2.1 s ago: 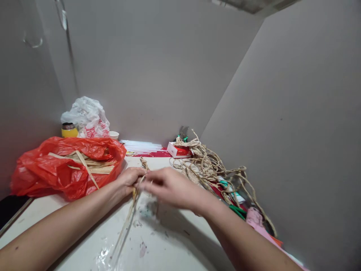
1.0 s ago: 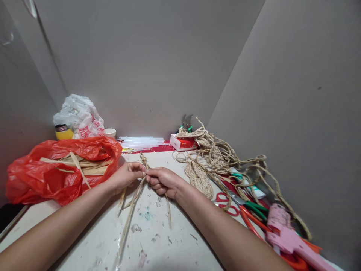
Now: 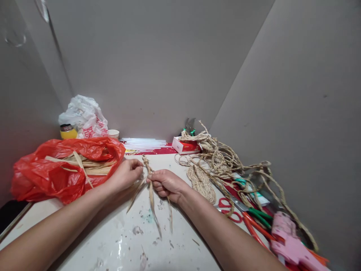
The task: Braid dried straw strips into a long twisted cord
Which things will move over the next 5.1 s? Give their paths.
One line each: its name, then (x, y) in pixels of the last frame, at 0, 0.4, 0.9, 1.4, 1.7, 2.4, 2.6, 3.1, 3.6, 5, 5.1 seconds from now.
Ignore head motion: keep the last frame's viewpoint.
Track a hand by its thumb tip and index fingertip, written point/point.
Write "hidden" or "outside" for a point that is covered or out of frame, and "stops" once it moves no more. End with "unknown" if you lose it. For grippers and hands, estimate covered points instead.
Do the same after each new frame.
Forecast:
left hand: (145, 172)/(145, 171) (152, 180)/(150, 181) (151, 178)/(147, 184) (151, 179)/(145, 183) (149, 181)/(144, 185) (148, 180)/(142, 184) (151, 180)/(142, 183) (151, 176)/(141, 180) (151, 180)/(147, 183) (151, 180)/(149, 188) (150, 181)/(149, 189)
right hand: (148, 178)/(150, 181) (148, 180)/(152, 184) (148, 182)/(154, 186) (150, 184)/(153, 188) (153, 185)/(156, 189) (148, 189)/(147, 198) (147, 198)/(147, 206) (149, 172)/(150, 184) (148, 177)/(155, 184) (150, 184)/(150, 190) (149, 186)/(150, 192)

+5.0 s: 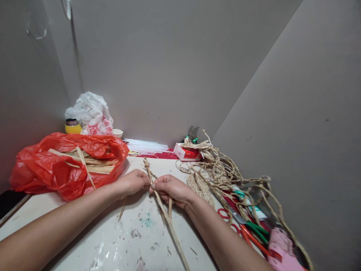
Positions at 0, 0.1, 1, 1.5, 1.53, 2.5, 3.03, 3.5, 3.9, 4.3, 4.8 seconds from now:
wide dried straw strip: (86, 166) (86, 166) (86, 166) (86, 166) (86, 166) (86, 166) (86, 166) (87, 181) (81, 173) (111, 212) (151, 220)
left hand: (154, 183)/(150, 191) (152, 183)/(150, 191) (153, 186)/(147, 189) (153, 185)/(143, 184) (154, 185)/(144, 184) (149, 186)/(147, 189) (105, 155)/(116, 141) (86, 154)/(73, 155) (83, 147)/(80, 150) (113, 168)/(108, 171) (156, 188)/(150, 189)
right hand: (152, 187)/(152, 193) (151, 189)/(151, 194) (155, 190)/(157, 199) (153, 192)/(163, 205) (155, 185)/(163, 197) (154, 183)/(159, 191) (152, 184)/(160, 193) (151, 185)/(159, 194) (152, 185)/(160, 194) (153, 184)/(160, 193) (154, 181)/(164, 190)

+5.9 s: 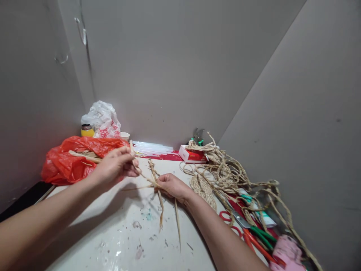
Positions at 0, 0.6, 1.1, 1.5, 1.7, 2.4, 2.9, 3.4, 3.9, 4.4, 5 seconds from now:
wide dried straw strip: (161, 207) (159, 219) (156, 214) (147, 215) (144, 213) (124, 218) (132, 221) (129, 226) (152, 228) (165, 218) (170, 220)
thin dried straw strip: (141, 174) (60, 185) (119, 217) stops
left hand: (138, 156)/(134, 158) (82, 154)/(82, 151) (155, 177)/(151, 182) (150, 176)/(146, 177) (155, 182)/(152, 183) (153, 182)/(150, 185) (150, 184)/(148, 186) (147, 183)/(147, 187) (150, 193)/(151, 188) (148, 179)/(149, 179) (150, 183)/(154, 190)

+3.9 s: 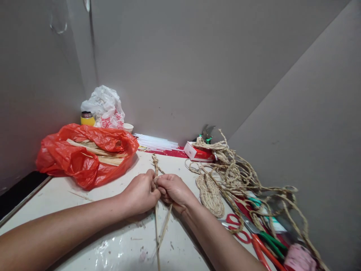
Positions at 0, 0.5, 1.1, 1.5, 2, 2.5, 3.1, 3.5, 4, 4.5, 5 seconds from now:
wide dried straw strip: (157, 230) (172, 220) (177, 222) (179, 225) (180, 225) (180, 225) (181, 227) (180, 226) (178, 241) (129, 222) (130, 221)
left hand: (156, 191)/(156, 186) (154, 175)/(154, 175) (155, 180)/(159, 188) (158, 182)/(150, 184) (161, 182)/(150, 182) (162, 181)/(152, 181) (157, 182)/(153, 183) (156, 182)/(154, 184) (157, 183)/(151, 182) (159, 178)/(150, 181) (158, 181)/(154, 183)
right hand: (154, 181)/(162, 190) (159, 179)/(160, 183) (159, 185)/(161, 189) (161, 187)/(164, 191) (161, 185)/(165, 192) (162, 184)/(166, 191) (162, 188)/(164, 195) (163, 187)/(164, 197) (156, 196)/(154, 204) (155, 172)/(157, 185) (156, 178)/(163, 188)

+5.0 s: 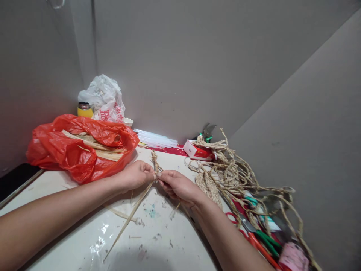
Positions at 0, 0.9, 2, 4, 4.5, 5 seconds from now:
braided straw cord: (156, 173) (157, 173) (155, 176) (152, 178) (148, 180) (152, 177)
left hand: (159, 177)/(154, 180) (159, 229)/(150, 237) (157, 182)/(156, 190) (156, 181)/(152, 185) stops
right hand: (156, 174)/(163, 185) (156, 178)/(155, 183) (155, 186)/(155, 194) (164, 227)/(164, 238) (138, 244)/(135, 256) unknown

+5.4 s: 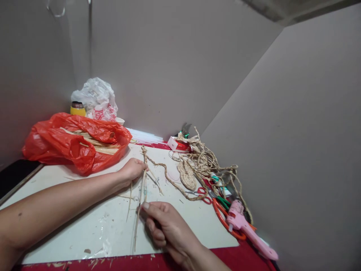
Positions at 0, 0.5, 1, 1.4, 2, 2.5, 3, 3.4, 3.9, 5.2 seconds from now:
thin dried straw strip: (122, 196) (122, 196) (122, 196) (122, 196) (124, 193) (161, 206) (175, 189) (178, 190) (167, 193) (169, 197)
left hand: (148, 166)/(148, 171) (148, 168)/(147, 173) (150, 166)/(147, 170) (151, 167)/(146, 169) (150, 161)/(144, 164) (151, 164)/(142, 166) (152, 165)/(145, 167) (155, 165)/(149, 168) (155, 167)/(149, 169) (151, 171)/(154, 175)
right hand: (145, 201)/(145, 215) (158, 218)/(158, 230) (223, 216)/(230, 241) (203, 181)/(199, 181) (137, 199)/(135, 201) (173, 175)/(175, 176) (152, 165)/(154, 164) (153, 166)/(155, 165) (152, 168)/(154, 170) (152, 170)/(154, 176)

